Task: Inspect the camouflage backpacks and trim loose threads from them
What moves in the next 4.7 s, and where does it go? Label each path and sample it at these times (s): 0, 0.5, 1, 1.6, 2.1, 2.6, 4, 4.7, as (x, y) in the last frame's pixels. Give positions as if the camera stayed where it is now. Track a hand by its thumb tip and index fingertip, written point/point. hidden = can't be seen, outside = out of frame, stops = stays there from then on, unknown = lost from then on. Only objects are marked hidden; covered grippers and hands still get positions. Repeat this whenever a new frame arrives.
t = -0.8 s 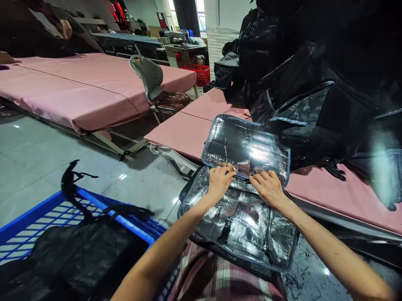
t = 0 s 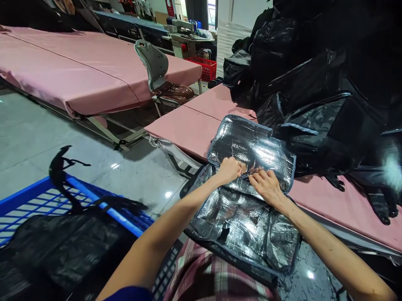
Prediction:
left hand: (239, 173)/(236, 176) (239, 172)/(237, 177) (239, 173)/(236, 177) (239, 173)/(236, 177) (241, 182)/(241, 185) (247, 185)/(246, 186) (239, 186)/(241, 187) (235, 180)/(236, 181)

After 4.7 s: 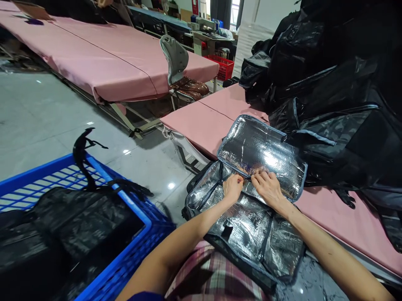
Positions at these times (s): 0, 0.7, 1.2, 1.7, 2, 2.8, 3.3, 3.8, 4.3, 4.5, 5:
camouflage backpack with silver foil lining: (251, 197) (250, 197) (251, 197) (249, 197) (249, 197) (265, 194) (263, 200) stops
small black thread snips: hidden hidden hidden hidden hidden hidden hidden (286, 215) (285, 222) (290, 228) (280, 215)
left hand: (242, 181)/(243, 181) (242, 184)/(243, 186) (236, 173)/(237, 175) (233, 173)/(236, 175) (228, 171)/(227, 169) (216, 173)/(220, 169) (252, 204)/(256, 204) (266, 203)/(267, 203) (268, 204)/(267, 208) (266, 200)/(266, 203) (267, 203)/(267, 206)
right hand: (255, 179)/(254, 179) (254, 179)/(254, 182) (250, 176)/(249, 179) (241, 171)/(239, 173) (252, 176)/(253, 171) (304, 208)/(295, 202) (293, 224)/(284, 219) (276, 209)/(273, 218) (276, 218)/(273, 223) (285, 228)/(292, 218) (285, 218)/(283, 220)

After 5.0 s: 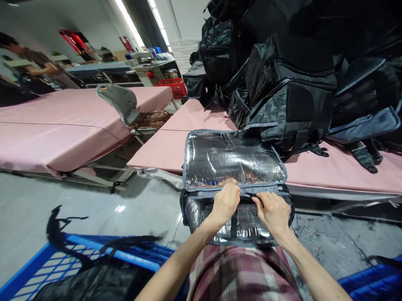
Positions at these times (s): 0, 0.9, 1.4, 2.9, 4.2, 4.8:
small black thread snips: (252, 196) (253, 197) (254, 198) (229, 197) (222, 196) hidden
left hand: (237, 191)/(239, 194) (236, 193)/(239, 196) (236, 193)/(239, 196) (214, 199)/(216, 205) (216, 195)/(218, 203) (217, 188)/(220, 186)
right hand: (256, 197)/(258, 199) (255, 196)/(258, 197) (256, 196)/(258, 198) (229, 196)/(230, 194) (226, 195)/(227, 195) (241, 186)/(234, 182)

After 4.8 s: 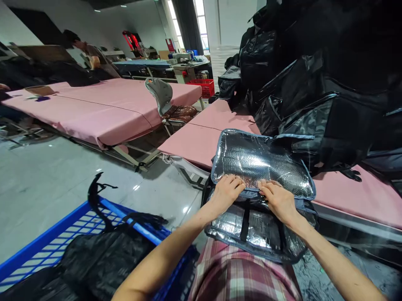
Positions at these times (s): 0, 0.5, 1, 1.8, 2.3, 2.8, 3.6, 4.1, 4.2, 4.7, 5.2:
small black thread snips: hidden hidden (259, 177) (256, 182) (271, 184) (268, 185) (274, 185) (271, 187) (271, 188) (269, 188) (258, 188)
left hand: (244, 188)/(246, 186) (243, 192)/(241, 196) (240, 178)/(240, 182) (238, 178)/(240, 182) (257, 182)/(255, 186) (255, 181)/(254, 186) (258, 179)/(256, 184) (261, 188)/(258, 191) (262, 189)/(261, 192) (246, 196)/(242, 201) (242, 198)/(241, 206)
right hand: (266, 191)/(259, 186) (262, 195)/(266, 200) (258, 182)/(256, 173) (262, 180)/(259, 180) (280, 184)/(275, 182) (276, 184)/(271, 184) (280, 184)/(276, 183) (279, 186)/(275, 185) (278, 187)/(275, 187) (276, 188)/(272, 184) (264, 186)/(261, 185)

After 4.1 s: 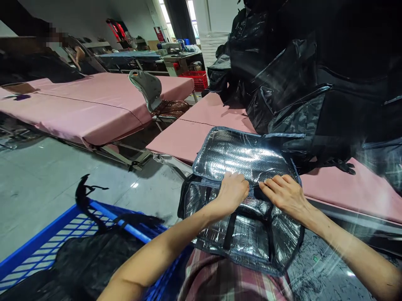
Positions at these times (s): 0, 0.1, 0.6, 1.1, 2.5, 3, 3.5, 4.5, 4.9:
small black thread snips: (257, 187) (257, 189) (255, 188) (244, 188) (244, 188) (246, 186) (250, 191) stops
left hand: (248, 188)/(245, 192) (249, 190)/(247, 193) (230, 198)/(227, 202) (226, 200)/(226, 209) (232, 190)/(232, 193) (228, 194)/(229, 200) (232, 188)/(234, 190) (234, 194)/(234, 204) (234, 194)/(235, 204)
right hand: (265, 186)/(261, 185) (264, 188)/(261, 187) (262, 188)/(258, 184) (250, 187)/(247, 186) (250, 189)/(247, 186) (252, 184)/(250, 184) (262, 189)/(253, 189) (249, 192)/(250, 189) (251, 191)/(254, 192)

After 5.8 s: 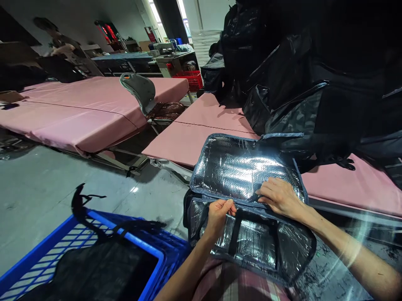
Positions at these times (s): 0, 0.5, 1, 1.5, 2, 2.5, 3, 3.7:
small black thread snips: (256, 197) (257, 198) (253, 197) (259, 195) (259, 200) (255, 199) (258, 195) (280, 195)
left hand: (233, 200)/(235, 211) (233, 200)/(235, 213) (232, 200)/(234, 213) (245, 201)/(247, 197) (248, 197)/(245, 200) (244, 197)/(245, 199) (224, 190)/(227, 200) (194, 187)/(194, 186)
right hand: (259, 198)/(260, 197) (259, 199)/(259, 198) (255, 198)/(254, 196) (262, 195)/(261, 192) (263, 199)/(262, 199) (259, 199)/(259, 199) (263, 198)/(261, 194) (279, 199)/(281, 192)

